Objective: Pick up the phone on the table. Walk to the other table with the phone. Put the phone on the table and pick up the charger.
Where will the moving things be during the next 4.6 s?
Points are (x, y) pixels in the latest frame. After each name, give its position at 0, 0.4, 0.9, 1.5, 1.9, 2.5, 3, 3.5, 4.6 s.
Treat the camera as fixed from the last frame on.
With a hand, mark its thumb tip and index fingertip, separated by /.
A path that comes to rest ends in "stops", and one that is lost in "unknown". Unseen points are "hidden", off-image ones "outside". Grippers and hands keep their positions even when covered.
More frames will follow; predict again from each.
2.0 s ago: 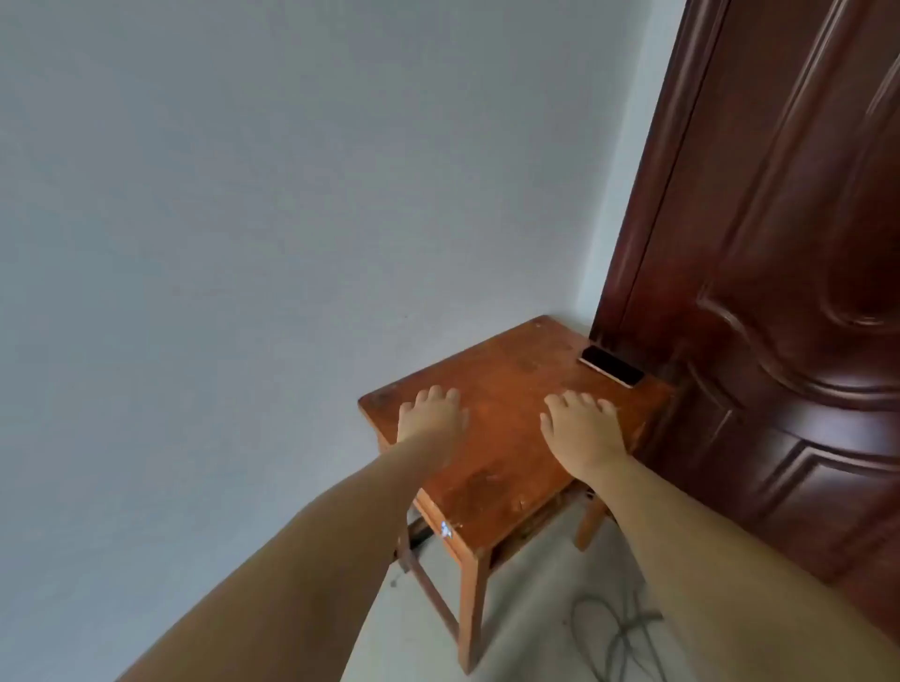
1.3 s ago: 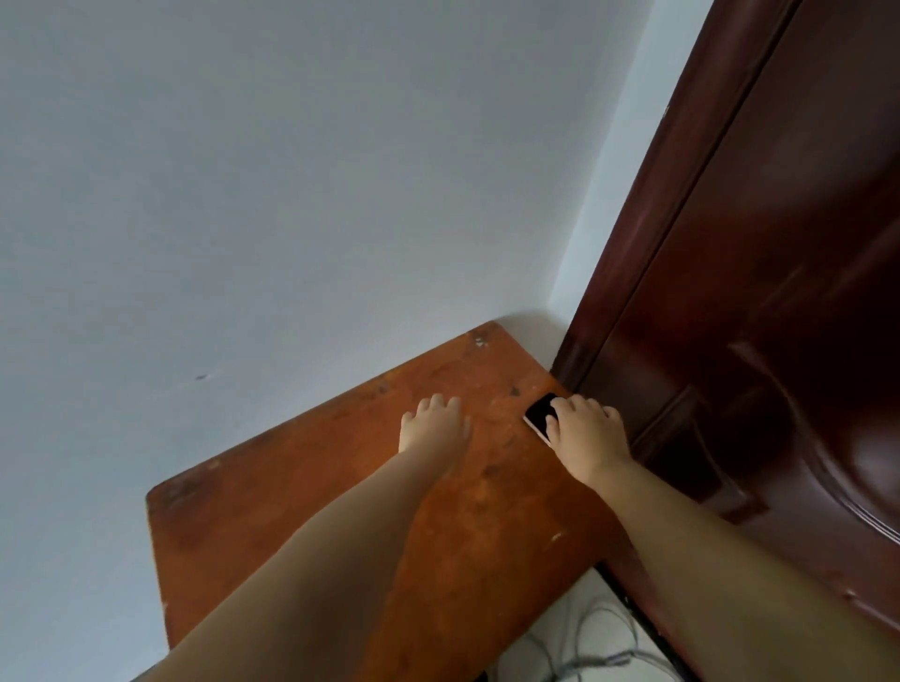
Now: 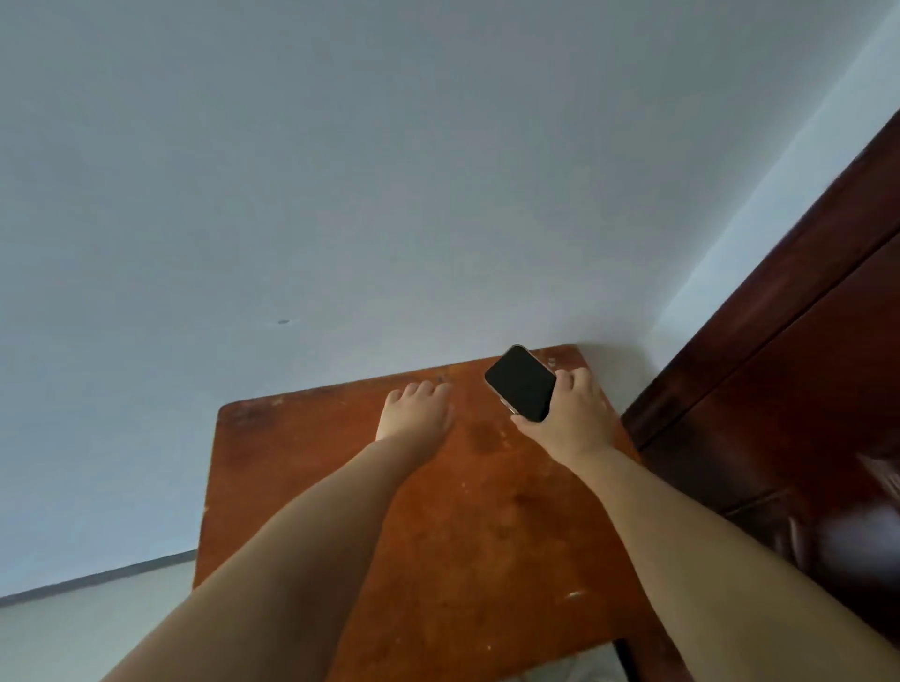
black smartphone: (523, 382) (188, 440) outside hidden hidden hidden hidden hidden hidden
left hand: (449, 401)/(446, 382) (111, 470)/(115, 451) outside unknown
right hand: (511, 412)/(557, 378) (224, 464)/(272, 398) outside unknown

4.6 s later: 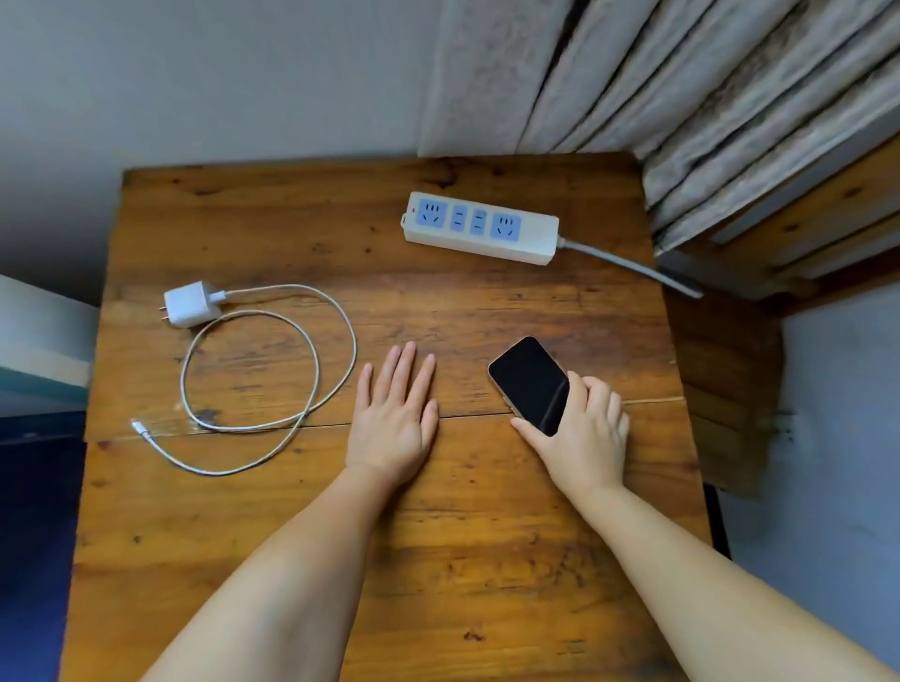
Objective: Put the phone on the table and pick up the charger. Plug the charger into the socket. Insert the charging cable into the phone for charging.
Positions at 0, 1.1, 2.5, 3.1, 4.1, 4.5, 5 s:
black smartphone: (533, 385) hidden (539, 404) (539, 404) (551, 406) (482, 397) (294, 364)
white charger plug: (190, 304) (199, 308) (480, 211) hidden (481, 204) stops
white charging cable: (257, 377) (291, 403) (488, 335) (468, 322) (573, 269) (548, 265) (499, 289)
left hand: (433, 401)/(427, 356) (162, 434)/(164, 437) (338, 298)/(349, 292) (335, 286)/(358, 289) (504, 416)/(509, 399) (430, 362)/(475, 368) (227, 345)/(311, 311)
right hand: (515, 414)/(573, 375) (205, 323)/(204, 284) (482, 224)/(496, 201) (442, 201)/(439, 177) (573, 364)/(572, 374) (528, 363)/(512, 370) (387, 401)/(376, 428)

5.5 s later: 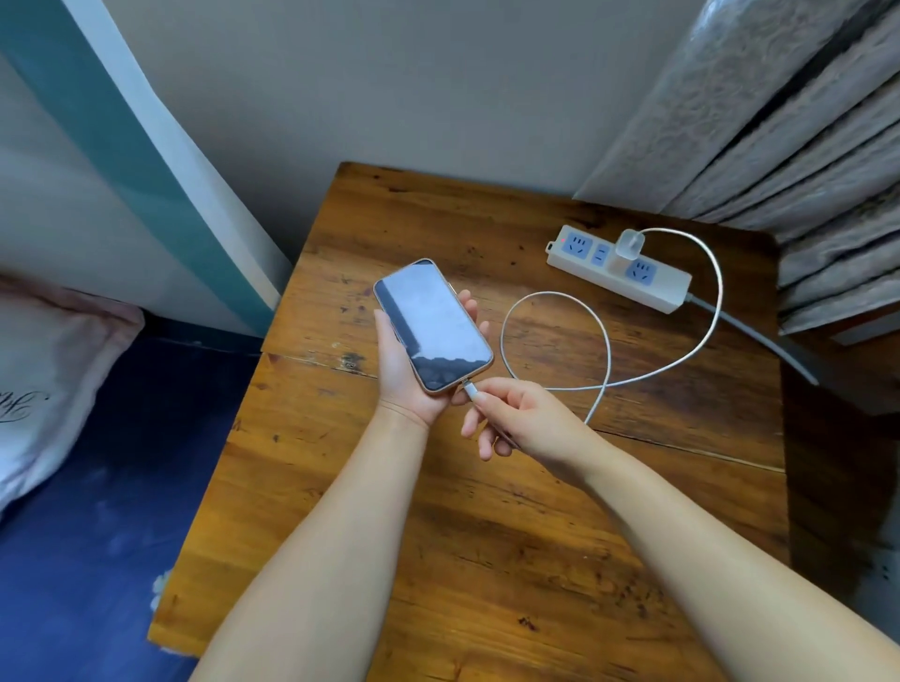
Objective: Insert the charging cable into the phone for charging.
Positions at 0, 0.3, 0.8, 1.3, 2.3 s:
black smartphone: (433, 326) (433, 318) (441, 314) (437, 328) (372, 322)
white charging cable: (598, 349) (597, 357) (596, 363) (587, 368) (587, 368)
left hand: (388, 299)/(454, 294) (393, 292)/(461, 297) (396, 286)/(460, 285) (349, 268)/(409, 268) (312, 273)/(345, 280)
right hand: (470, 387)/(448, 402) (466, 386)/(447, 405) (477, 372)/(452, 373) (487, 375)/(466, 365) (418, 356)/(409, 351)

